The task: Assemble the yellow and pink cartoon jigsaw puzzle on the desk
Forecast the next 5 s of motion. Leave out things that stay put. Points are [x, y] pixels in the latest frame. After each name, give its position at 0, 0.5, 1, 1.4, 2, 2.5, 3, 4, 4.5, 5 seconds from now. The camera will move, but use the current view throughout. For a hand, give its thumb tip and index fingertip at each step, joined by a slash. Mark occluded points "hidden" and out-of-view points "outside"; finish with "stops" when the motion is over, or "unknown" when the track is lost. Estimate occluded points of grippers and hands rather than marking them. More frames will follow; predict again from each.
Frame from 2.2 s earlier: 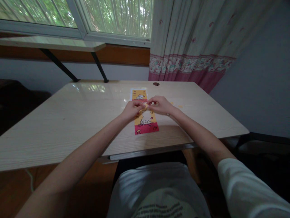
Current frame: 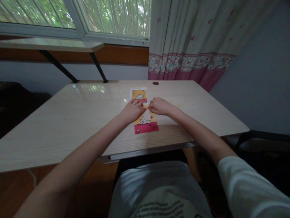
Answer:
yellow puzzle piece: hidden hidden hidden hidden [155, 103] [155, 103] [155, 103] [144, 105] [144, 105] [144, 110]
left hand: [142, 111]/[145, 111] [137, 111]/[141, 110] [138, 111]/[141, 111] [137, 111]/[141, 111] [134, 109]/[137, 111] [134, 110]/[138, 111] [134, 110]/[138, 111] [143, 107]/[142, 109] [140, 106]/[142, 108] [135, 110]/[140, 111]
right hand: [150, 109]/[149, 111] [150, 108]/[148, 110] [147, 108]/[146, 110] [146, 109]/[145, 109] [162, 99]/[160, 100] [170, 97]/[168, 98] [155, 103]/[155, 102] [143, 105]/[144, 103] [145, 107]/[143, 104] [146, 112]/[145, 111]

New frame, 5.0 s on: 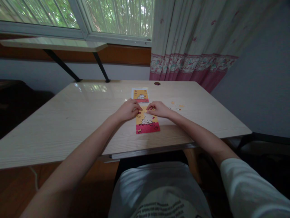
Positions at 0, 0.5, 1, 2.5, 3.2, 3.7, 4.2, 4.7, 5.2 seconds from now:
yellow puzzle piece: [182, 106] [182, 106] [182, 106] [179, 105] [150, 110] stops
right hand: [147, 112]/[146, 111] [148, 112]/[147, 111] [148, 111]/[148, 113] [180, 108]/[182, 106] [149, 111]/[148, 110] [151, 110]/[150, 110] [153, 110]/[152, 110] [153, 110]/[152, 110] [166, 101]/[164, 102]

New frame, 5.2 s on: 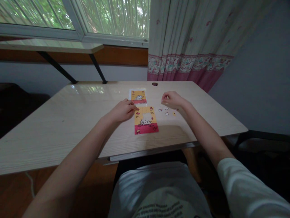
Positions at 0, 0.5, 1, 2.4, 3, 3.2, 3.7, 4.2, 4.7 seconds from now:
yellow puzzle piece: [171, 103] [171, 103] [171, 103] [171, 103] [166, 105] [159, 108] [150, 116] stops
left hand: [134, 110]/[138, 110] [137, 114]/[138, 110] [138, 118]/[138, 110] stops
right hand: [164, 101]/[162, 102] [172, 104]/[171, 103] [172, 106]/[171, 104] [172, 107]/[172, 105] [167, 106]/[168, 105] [159, 109]/[160, 107] [150, 119]/[150, 118] [151, 118]/[149, 118] [152, 116]/[151, 116]

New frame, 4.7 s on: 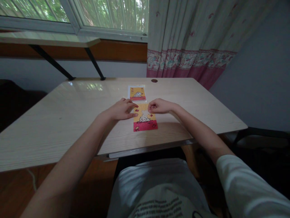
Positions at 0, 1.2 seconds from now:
left hand: [137, 115]/[137, 107] [148, 118]/[148, 115]

